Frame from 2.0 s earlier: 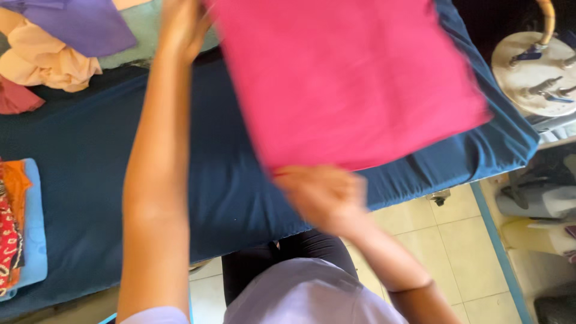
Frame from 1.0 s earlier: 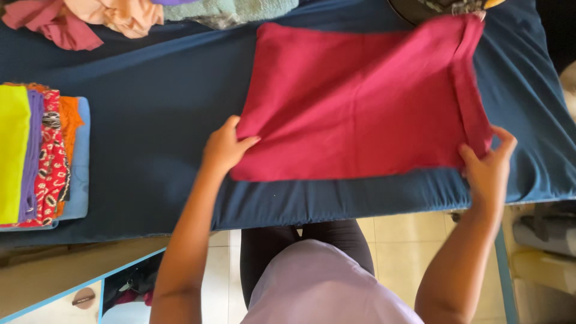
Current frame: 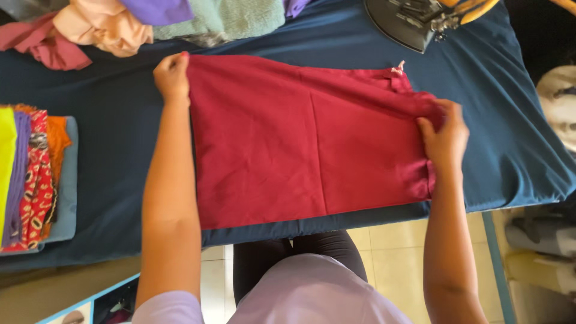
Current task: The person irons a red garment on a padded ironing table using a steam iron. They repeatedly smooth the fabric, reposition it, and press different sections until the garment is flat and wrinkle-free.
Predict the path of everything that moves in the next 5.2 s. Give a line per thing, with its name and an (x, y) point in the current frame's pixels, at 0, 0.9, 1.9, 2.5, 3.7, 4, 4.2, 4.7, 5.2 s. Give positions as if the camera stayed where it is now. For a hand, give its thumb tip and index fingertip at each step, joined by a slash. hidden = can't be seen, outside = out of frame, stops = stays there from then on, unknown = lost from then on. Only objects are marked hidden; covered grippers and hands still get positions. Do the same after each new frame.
red garment: (313, 142) (307, 149) (306, 142) (298, 143) stops
steam iron with wooden handle: (409, 18) (409, 18) (409, 18) (409, 18) (424, 29) (427, 31) (443, 48) (367, 109) (313, 115)
left hand: (191, 46)/(185, 49) (199, 206)/(173, 183) (189, 48)/(175, 63) (266, 123)/(243, 86) (395, 94)/(390, 66) (374, 59)/(360, 35) (333, 37)/(348, 29) (236, 119)/(227, 91) (191, 112)/(180, 115)
right hand: (418, 122)/(439, 105) (433, 160)/(443, 149) (398, 53)/(413, 47) (374, 142)/(381, 112) unknown

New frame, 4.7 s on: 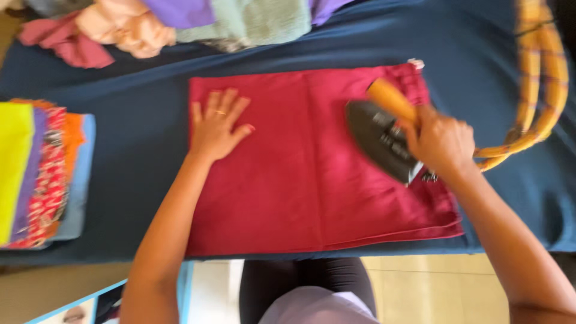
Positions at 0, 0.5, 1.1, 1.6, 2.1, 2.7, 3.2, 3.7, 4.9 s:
steam iron with wooden handle: (392, 135) (291, 149) (228, 144) (172, 148) (207, 110) (133, 317) (251, 182) (328, 164) (372, 123)
left hand: (250, 128)/(243, 99) (205, 118)/(194, 120) (209, 88)/(199, 103) (201, 65)/(198, 65) (206, 172)/(171, 149) (185, 184)/(185, 186) (200, 199)/(193, 177) (214, 172)/(210, 137) (254, 141)/(240, 111)
right hand: (399, 122)/(417, 115) (365, 111)/(364, 97) (301, 92)/(308, 78) (252, 102)/(262, 84) (216, 64)/(234, 49) (254, 230)/(262, 205) (305, 103)/(329, 88) (362, 98)/(378, 87) (405, 80)/(427, 77)

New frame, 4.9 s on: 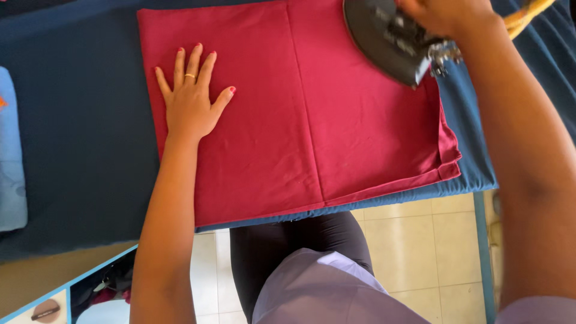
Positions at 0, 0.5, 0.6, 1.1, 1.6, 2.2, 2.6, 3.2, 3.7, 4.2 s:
steam iron with wooden handle: (393, 34) (377, 148) (374, 136) (337, 23) (312, 42) (245, 31) (208, 34) (233, 137) (302, 110) (353, 36)
left hand: (233, 91)/(212, 54) (237, 87)/(214, 50) (237, 87)/(214, 50) (237, 85)/(216, 49) (172, 76)/(149, 47) (166, 69)/(149, 42) (124, 57)/(95, 22) (140, 46)/(131, 19) (174, 71)/(171, 40) (163, 80)/(165, 51)
right hand: (397, 9)/(419, 6) (398, 151)/(408, 132) (385, 132)/(405, 112) outside (311, 6)/outside outside (177, 5)/outside (227, 133)/(229, 98) (302, 94)/(329, 74) outside

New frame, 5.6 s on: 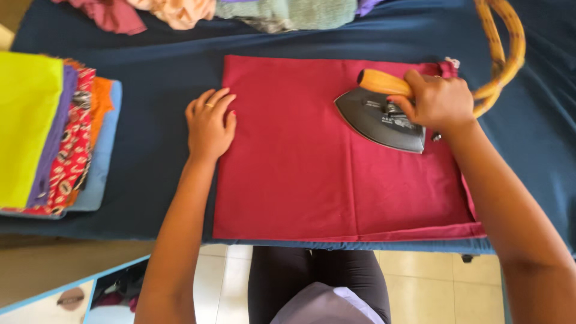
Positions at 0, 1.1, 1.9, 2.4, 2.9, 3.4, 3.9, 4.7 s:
steam iron with wooden handle: (385, 113) (285, 84) (310, 213) (379, 94) (399, 135) (411, 142) (402, 104) (366, 159)
left hand: (232, 113)/(232, 95) (223, 95)/(222, 80) (239, 107)/(245, 94) (232, 105)/(240, 94) (226, 116)/(247, 107) (223, 120)/(240, 109) (221, 116)/(236, 108) (223, 114)/(237, 105)
right hand: (392, 97)/(414, 85) (273, 51)/(298, 37) (314, 216)/(333, 195) (388, 59)/(418, 53) (406, 110)/(434, 99) (426, 118)/(457, 116) (411, 81)/(424, 76) (370, 141)/(399, 133)

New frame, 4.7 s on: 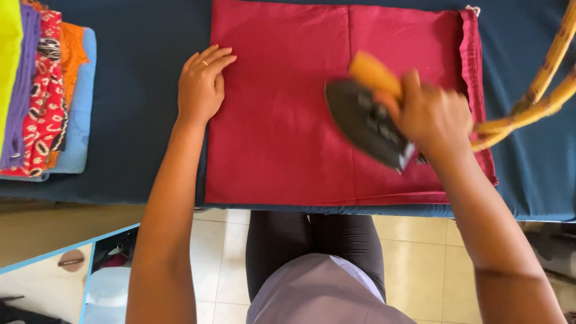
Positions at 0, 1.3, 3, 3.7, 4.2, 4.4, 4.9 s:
steam iron with wooden handle: (373, 119) (280, 37) (420, 96) (412, 138) (401, 87) (397, 68) (382, 173)
left hand: (217, 67)/(233, 57) (209, 48)/(217, 25) (233, 80)/(234, 62) (230, 77)/(235, 63) (229, 71)/(238, 60) stops
right hand: (379, 98)/(412, 90) outside (423, 64)/(441, 54) (423, 128)/(462, 124) unknown

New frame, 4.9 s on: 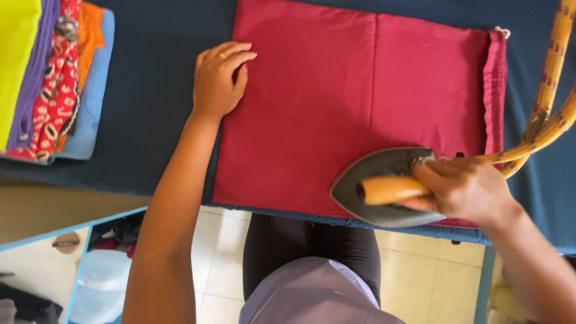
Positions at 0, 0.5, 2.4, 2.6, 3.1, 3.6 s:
steam iron with wooden handle: (389, 186) (360, 54) hidden (420, 145) (414, 135) hidden
left hand: (244, 65)/(252, 55) (249, 61)/(258, 50) (241, 61)/(254, 45) (235, 62)/(246, 51) (341, 76)/(331, 43) (339, 84)/(333, 48)
right hand: (399, 195)/(420, 174) (362, 10)/(395, 7) unknown

